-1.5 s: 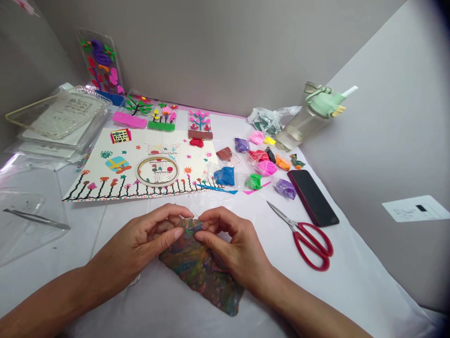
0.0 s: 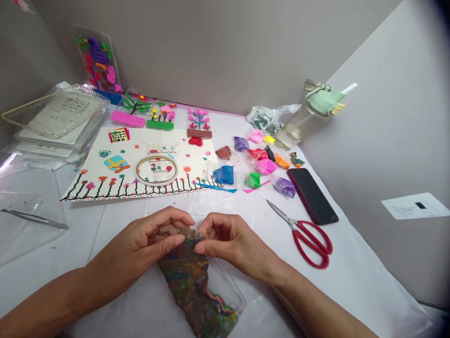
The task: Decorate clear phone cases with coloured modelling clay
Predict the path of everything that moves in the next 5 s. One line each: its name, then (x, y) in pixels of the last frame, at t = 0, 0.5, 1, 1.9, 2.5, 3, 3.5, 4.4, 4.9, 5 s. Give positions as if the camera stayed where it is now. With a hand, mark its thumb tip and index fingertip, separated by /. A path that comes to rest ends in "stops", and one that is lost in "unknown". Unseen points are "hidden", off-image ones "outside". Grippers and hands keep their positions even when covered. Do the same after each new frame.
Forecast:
clear phone case covered with marbled clay: (200, 284) (201, 275) (199, 275) (198, 261) (200, 260) (193, 188) (197, 209) (194, 209) (178, 210) (180, 212)
left hand: (188, 234)/(193, 227) (186, 230)/(190, 221) (188, 240)/(190, 228) (188, 239)/(189, 233) (186, 235)/(174, 246) (163, 199)/(165, 193) (179, 227)/(175, 233) (181, 219)/(185, 223) (176, 222)/(172, 200) (181, 224)/(176, 204)
right hand: (190, 254)/(200, 243) (186, 251)/(189, 239) (193, 241)/(203, 256) (193, 252)/(204, 254) (198, 248)/(202, 252) (221, 211)/(205, 201) (181, 253)/(181, 246) (183, 269)/(189, 265) unknown

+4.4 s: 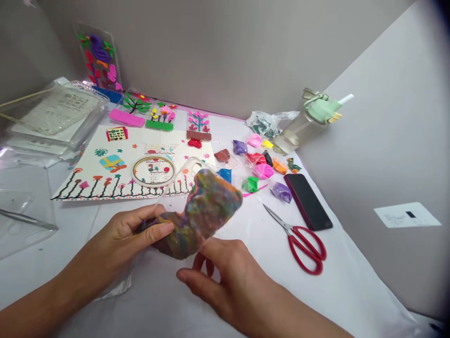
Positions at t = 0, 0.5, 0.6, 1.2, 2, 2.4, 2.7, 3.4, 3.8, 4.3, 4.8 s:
clear phone case covered with marbled clay: (191, 212) (174, 213) (177, 215) (194, 225) (193, 220) (187, 230) (188, 223) (183, 220) (178, 232) (177, 228) (173, 233)
left hand: (177, 223)/(181, 227) (172, 225)/(169, 202) (177, 228)/(173, 206) (176, 226)/(170, 246) (172, 221)/(172, 227) (174, 221)/(166, 240) (175, 223)/(170, 230) (172, 220)/(157, 235) (179, 240)/(171, 241) (174, 231)/(172, 235) (172, 229)/(168, 249)

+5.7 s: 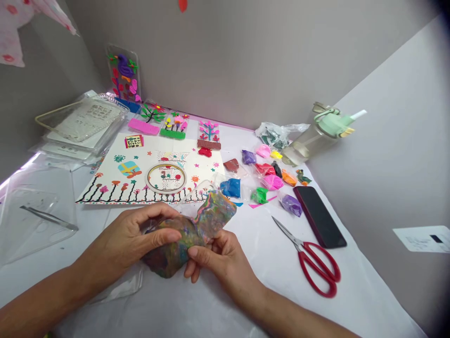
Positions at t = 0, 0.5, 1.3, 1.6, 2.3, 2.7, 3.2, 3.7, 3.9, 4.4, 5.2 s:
clear phone case covered with marbled clay: (188, 231) (188, 227) (188, 233) (187, 234) (179, 250) (178, 251) (178, 250) (179, 247) (180, 243) (181, 242) (182, 238)
left hand: (179, 229)/(176, 231) (174, 218)/(173, 232) (187, 239)/(186, 218) (180, 219)/(183, 205) (188, 252)/(176, 239) (185, 243)/(174, 255) (181, 233)/(175, 250) (184, 234)/(180, 240) (182, 231)/(170, 243) (178, 223)/(173, 237) (176, 220)/(173, 226)
right hand: (188, 248)/(188, 252) (189, 246)/(191, 257) (185, 253)/(183, 255) (188, 253)/(185, 262) (183, 255)/(179, 267) (184, 256)/(179, 261) (184, 255)/(177, 259) (188, 250)/(182, 253) (189, 246)/(182, 250) (189, 245)/(186, 249) (193, 240)/(188, 247)

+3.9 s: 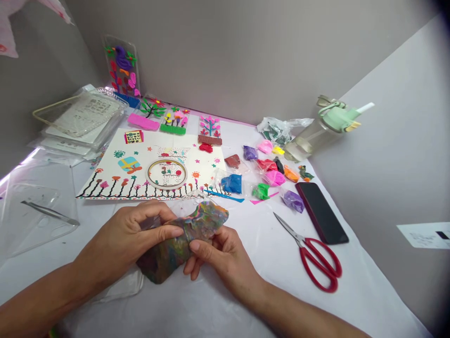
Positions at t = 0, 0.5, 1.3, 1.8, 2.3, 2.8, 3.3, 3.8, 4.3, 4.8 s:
clear phone case covered with marbled clay: (181, 238) (181, 237) (182, 233) (178, 240) (175, 245) stops
left hand: (182, 227)/(170, 239) (178, 218)/(173, 232) (176, 216)/(174, 221) (181, 229)/(167, 243) (188, 240)/(185, 202) (180, 245)/(183, 195) (172, 237)/(181, 195) (177, 234)/(185, 197) (169, 236)/(182, 199) (180, 228)/(182, 195)
right hand: (189, 241)/(183, 245) (190, 240)/(186, 244) (194, 236)/(189, 242) (186, 247)/(182, 255) (181, 255)/(179, 260) (185, 248)/(180, 257) (179, 260)/(181, 256) (182, 251)/(183, 254) (181, 253)/(183, 253) (179, 255)/(181, 252)

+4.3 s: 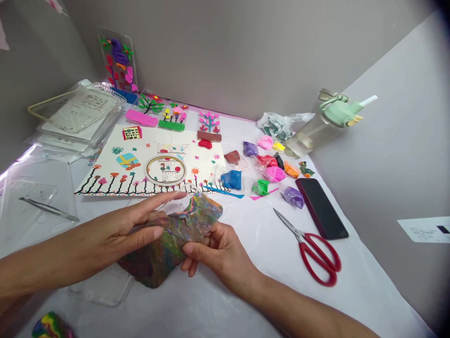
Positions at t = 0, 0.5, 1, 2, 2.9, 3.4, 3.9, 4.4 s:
clear phone case covered with marbled clay: (171, 238) (173, 239) (172, 242) (171, 245) (166, 248) (162, 256) (157, 255) (154, 261)
left hand: (168, 232)/(181, 195) (180, 224)/(182, 191) (186, 233)/(185, 190) (184, 222)/(184, 195) (178, 219)/(182, 191) (186, 226)/(186, 198) (177, 209)/(186, 195) (182, 217)/(183, 190)
right hand: (180, 248)/(183, 248) (179, 250)/(181, 247) (178, 254)/(180, 252) (175, 259)/(178, 253) (171, 268)/(177, 257) (168, 275)/(174, 265) (168, 273)/(175, 263) (167, 282)/(173, 269)

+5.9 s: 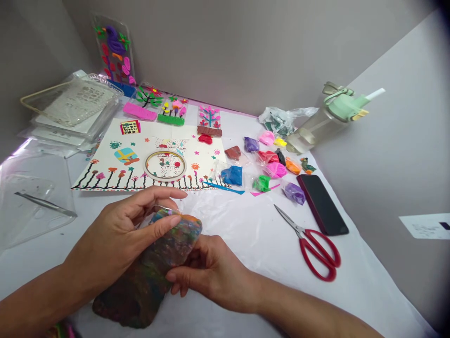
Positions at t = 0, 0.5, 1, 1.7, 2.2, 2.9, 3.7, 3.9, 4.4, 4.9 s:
clear phone case covered with marbled clay: (148, 268) (149, 264) (145, 275) (145, 273) (145, 273) (150, 262) (151, 256) (149, 261) (147, 264) (147, 265)
left hand: (180, 213)/(178, 196) (166, 202)/(175, 195) (187, 227)/(192, 205) (173, 217)/(186, 191) (179, 219)/(184, 186) (169, 219)/(179, 184) (168, 197)/(176, 181) (180, 211)/(179, 184) (176, 210)/(174, 183) (171, 203)/(172, 183)
right hand: (160, 290)/(170, 273) (163, 285)/(170, 263) (181, 242)/(181, 249) (182, 241)/(180, 247) (182, 239)/(180, 246) (187, 233)/(186, 241) (189, 230)/(187, 236) (187, 234)/(186, 240) (186, 234)/(186, 243) (186, 235)/(187, 244)

